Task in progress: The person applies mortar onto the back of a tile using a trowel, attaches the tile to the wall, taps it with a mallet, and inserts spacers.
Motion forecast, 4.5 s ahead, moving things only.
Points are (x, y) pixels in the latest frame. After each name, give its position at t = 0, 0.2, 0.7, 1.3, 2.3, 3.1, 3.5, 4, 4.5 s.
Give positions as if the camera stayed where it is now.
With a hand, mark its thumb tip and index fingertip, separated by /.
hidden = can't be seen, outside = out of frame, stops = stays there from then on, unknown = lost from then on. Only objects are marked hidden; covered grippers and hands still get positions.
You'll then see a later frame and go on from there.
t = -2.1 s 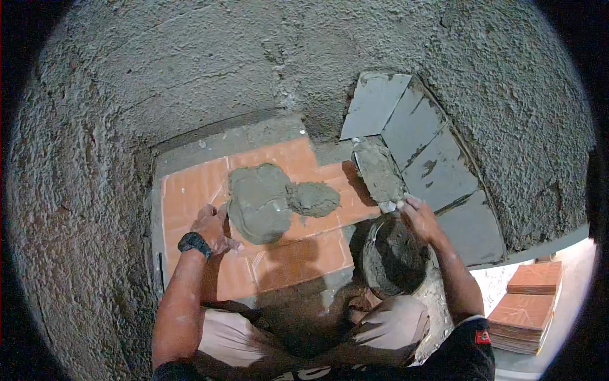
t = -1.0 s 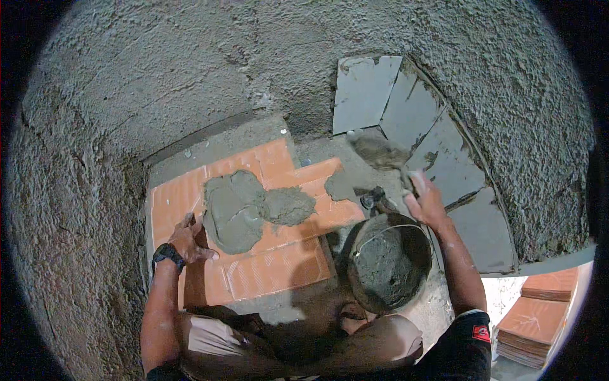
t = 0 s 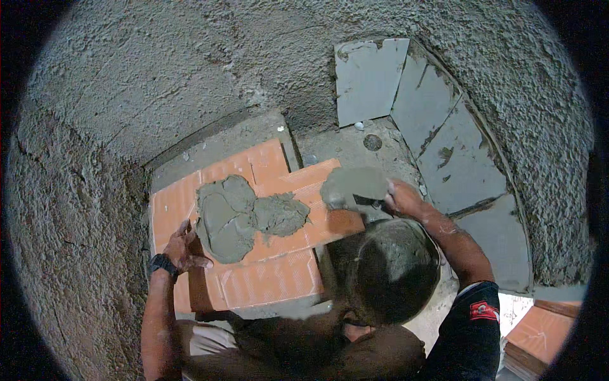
trowel with wooden handle: (366, 184) (393, 174) (351, 204) (258, 250) (265, 237) (334, 219) (307, 234) (336, 227) (311, 224)
right hand: (385, 196)/(383, 182) (419, 196)/(422, 185) (367, 254)/(383, 242) (270, 270)/(297, 271) (283, 253)/(302, 271) (358, 250)/(378, 247) (331, 265)/(353, 261) (356, 256)/(373, 251) (335, 250)/(351, 247)

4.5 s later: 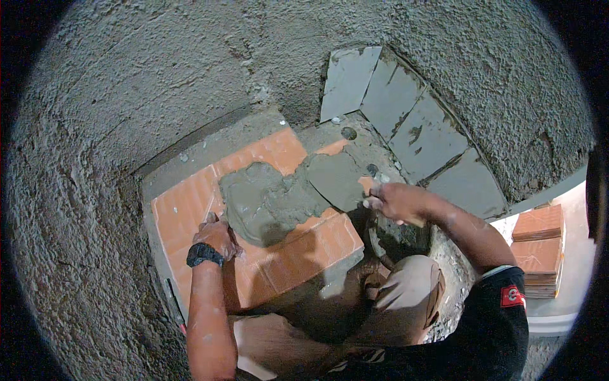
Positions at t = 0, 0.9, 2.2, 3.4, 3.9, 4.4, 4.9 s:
trowel with wooden handle: (343, 190) (355, 174) (335, 202) (353, 170) (367, 169) (384, 156) (374, 184)
left hand: (239, 255)/(225, 226) (236, 253)/(223, 225) (233, 242)/(224, 223) (235, 261)/(211, 226) (232, 249)/(221, 226) (228, 261)/(218, 219) (231, 254)/(221, 222)
right hand: (370, 202)/(377, 201) (378, 197)/(385, 194) (364, 221)/(373, 215) (389, 171)/(384, 165) (387, 169)/(393, 168) (404, 164)/(409, 164) (402, 201)/(402, 192)

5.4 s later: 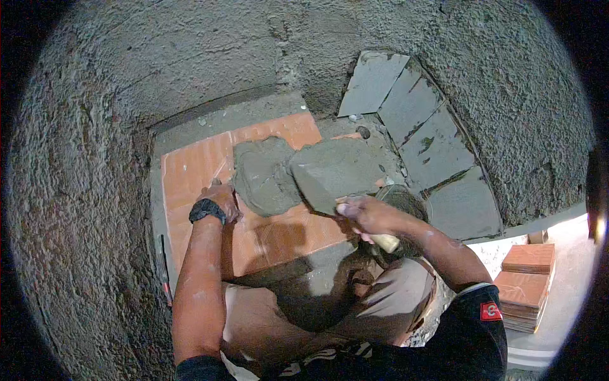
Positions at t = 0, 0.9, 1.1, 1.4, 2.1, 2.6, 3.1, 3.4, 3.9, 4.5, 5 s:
trowel with wooden handle: (323, 197) (299, 195) (342, 174) (350, 174) (375, 149) (387, 158) (375, 172) (397, 160) (381, 167) (388, 179) (288, 200)
left hand: (235, 216)/(231, 193) (238, 215)/(234, 192) (240, 217)/(235, 192) (236, 215)/(233, 189) (233, 222)/(226, 192) (224, 213)/(218, 195) (227, 222)/(220, 192) (221, 225)/(220, 193) (227, 218)/(219, 192) (234, 211)/(231, 191) (234, 212)/(225, 197)
right hand: (342, 207)/(349, 220) (329, 214)/(335, 209) (363, 198)/(374, 197) (370, 191)/(378, 197) (391, 163)/(394, 169) (415, 169)/(413, 166) (402, 174)/(399, 171) (421, 166)/(419, 163) (404, 176)/(409, 174) (407, 200)/(409, 199) (321, 207)/(328, 202)

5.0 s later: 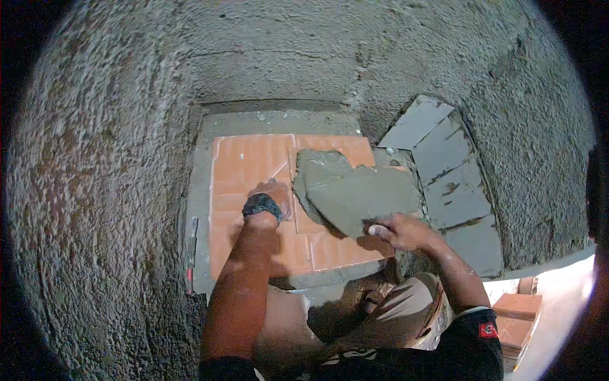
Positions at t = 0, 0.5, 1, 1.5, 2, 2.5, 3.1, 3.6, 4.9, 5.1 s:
trowel with wooden handle: (344, 212) (329, 180) (342, 222) (346, 228) (389, 204) (405, 202) (444, 205) (447, 256) (480, 283) (480, 283)
mortar bucket: (415, 264) (415, 264) (415, 264) (415, 264) (415, 264) (415, 264) (415, 264) (415, 264) (450, 282) (450, 303)
left hand: (286, 212)/(277, 196) (286, 198)/(286, 193) (287, 201)/(290, 195) (305, 193)/(303, 185) (304, 187)/(301, 177) (307, 178)/(306, 161) (308, 180)/(304, 164) (326, 181)/(325, 159) (282, 174)/(280, 164) (288, 163)/(278, 160)
right hand: (376, 224)/(378, 222) (360, 193)/(367, 194) (385, 238)/(387, 233) (374, 249)/(381, 245) (415, 235)/(416, 233) (408, 241)/(410, 238) (429, 239)/(435, 235) (433, 278)/(441, 271) (477, 282)/(474, 287) (477, 295)/(472, 301)

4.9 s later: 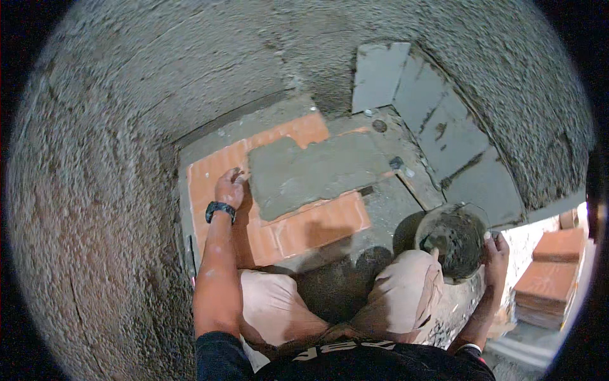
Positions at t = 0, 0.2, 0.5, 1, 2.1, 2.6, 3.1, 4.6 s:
trowel with wooden handle: (438, 247) (438, 247) (438, 247) (438, 247) (522, 228) (488, 230) (498, 232) (465, 283)
mortar bucket: (453, 243) (464, 266) (465, 276) (463, 278) (466, 279) (463, 279) (467, 275) (462, 288)
left hand: (242, 178)/(240, 170) (244, 167)/(240, 166) (245, 165)/(241, 167) (261, 150)/(247, 135) (441, 265)/(439, 256) (438, 271)/(436, 260) (440, 270)/(441, 262) (431, 290)/(440, 273)
right hand: (488, 236)/(487, 243) (496, 251)/(492, 258) (495, 258)/(492, 268) (486, 273)/(491, 279) (483, 286)/(479, 285) (461, 300)/(461, 291) (462, 289)/(466, 288) (441, 330)/(439, 322)

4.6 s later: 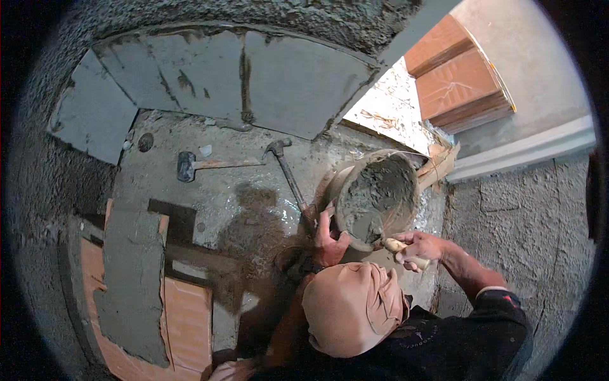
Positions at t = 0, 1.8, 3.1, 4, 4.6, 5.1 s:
trowel with wooden handle: (374, 237) (242, 218) (198, 224) (136, 311) (107, 313) (115, 334)
mortar bucket: (375, 201) (369, 179) stops
left hand: (346, 233)/(336, 206) (180, 361)/(167, 365) (156, 361)/(149, 360) (155, 373)/(149, 367) (151, 365)/(147, 359) (146, 358)/(144, 352)
right hand: (399, 259)/(389, 250) (264, 234)/(261, 217) (247, 238)/(261, 233) (167, 316)/(185, 301) (141, 317)/(140, 295) (127, 328)/(130, 305)

